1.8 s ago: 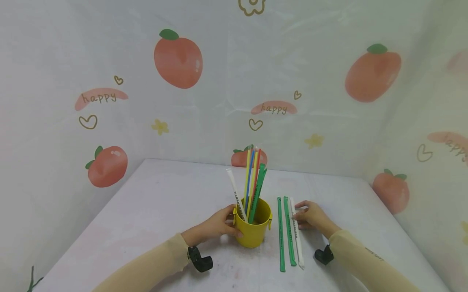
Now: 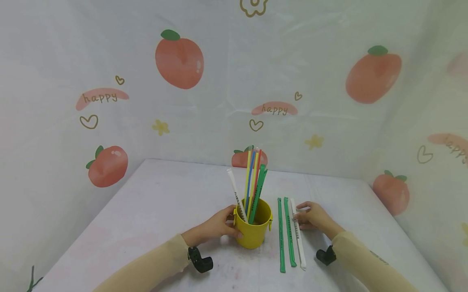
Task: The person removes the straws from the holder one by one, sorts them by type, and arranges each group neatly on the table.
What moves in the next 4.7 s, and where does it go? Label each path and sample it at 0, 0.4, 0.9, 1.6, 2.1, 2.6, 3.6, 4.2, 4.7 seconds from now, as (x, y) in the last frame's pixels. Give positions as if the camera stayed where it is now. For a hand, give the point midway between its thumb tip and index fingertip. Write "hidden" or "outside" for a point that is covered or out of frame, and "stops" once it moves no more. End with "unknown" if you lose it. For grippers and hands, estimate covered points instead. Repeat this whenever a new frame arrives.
green paper-wrapped straw: (257, 194) (257, 194) (257, 194) (257, 194) (257, 194) (258, 194) (258, 194) (264, 189) (271, 181)
right hand: (295, 215) (295, 207) (286, 187) (272, 182) (263, 185) (260, 189) (259, 190) (267, 184) (274, 174)

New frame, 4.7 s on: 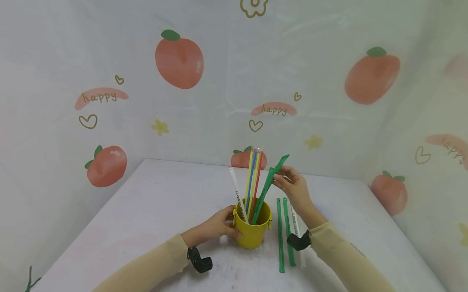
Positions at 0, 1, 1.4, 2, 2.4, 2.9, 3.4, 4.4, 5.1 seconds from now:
green paper-wrapped straw: (271, 181) (298, 167) (302, 169) (306, 186) (308, 197) (309, 210) (308, 222) (304, 232) (303, 231)
right hand: (273, 174) (308, 155) (315, 155) (312, 167) (311, 176) (310, 186) (306, 199) (302, 211) (301, 214)

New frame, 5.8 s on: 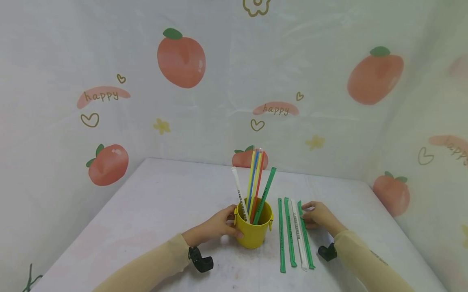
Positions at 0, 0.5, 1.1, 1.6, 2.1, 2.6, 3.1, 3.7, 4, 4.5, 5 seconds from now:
right hand: (303, 215) (303, 215) (303, 214) (301, 200) (289, 185) (277, 182) (269, 186) (264, 190) (263, 190) (264, 189) (270, 184)

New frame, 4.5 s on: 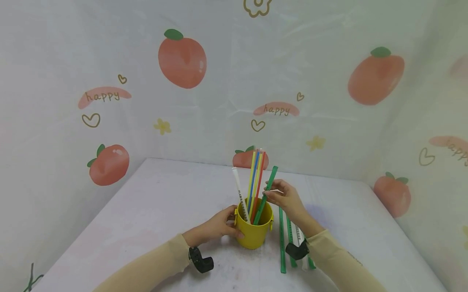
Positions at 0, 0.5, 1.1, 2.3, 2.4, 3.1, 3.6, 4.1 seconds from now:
green paper-wrapped straw: (265, 196) (270, 192) (277, 186) (306, 174) (309, 176) (315, 194) (316, 214) (316, 225)
right hand: (264, 190) (270, 184) (281, 173) (314, 158) (316, 160) (317, 178) (315, 193) (313, 206)

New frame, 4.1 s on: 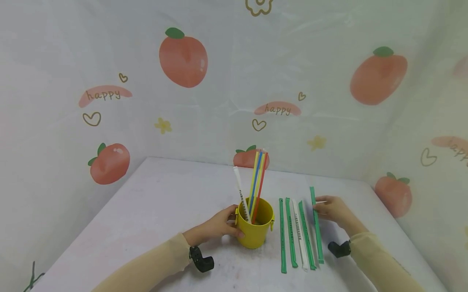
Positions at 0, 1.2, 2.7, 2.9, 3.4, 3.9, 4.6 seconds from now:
green paper-wrapped straw: (317, 225) (314, 233) (315, 235) (315, 235) (315, 235) (324, 267) (324, 267)
right hand: (314, 206) (310, 217) (311, 218) (312, 218) (312, 218) (313, 217) (305, 191)

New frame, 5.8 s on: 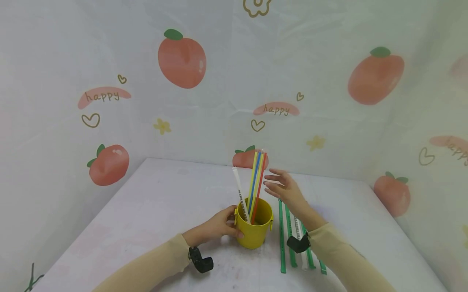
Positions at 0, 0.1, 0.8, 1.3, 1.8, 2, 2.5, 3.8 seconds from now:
red plastic straw: (260, 187) (260, 187) (259, 187) (260, 187) (263, 187) (265, 185) (271, 181) (309, 169)
right hand: (267, 178) (265, 179) (258, 183) (257, 185) (261, 182) (263, 180) (271, 172) (313, 154)

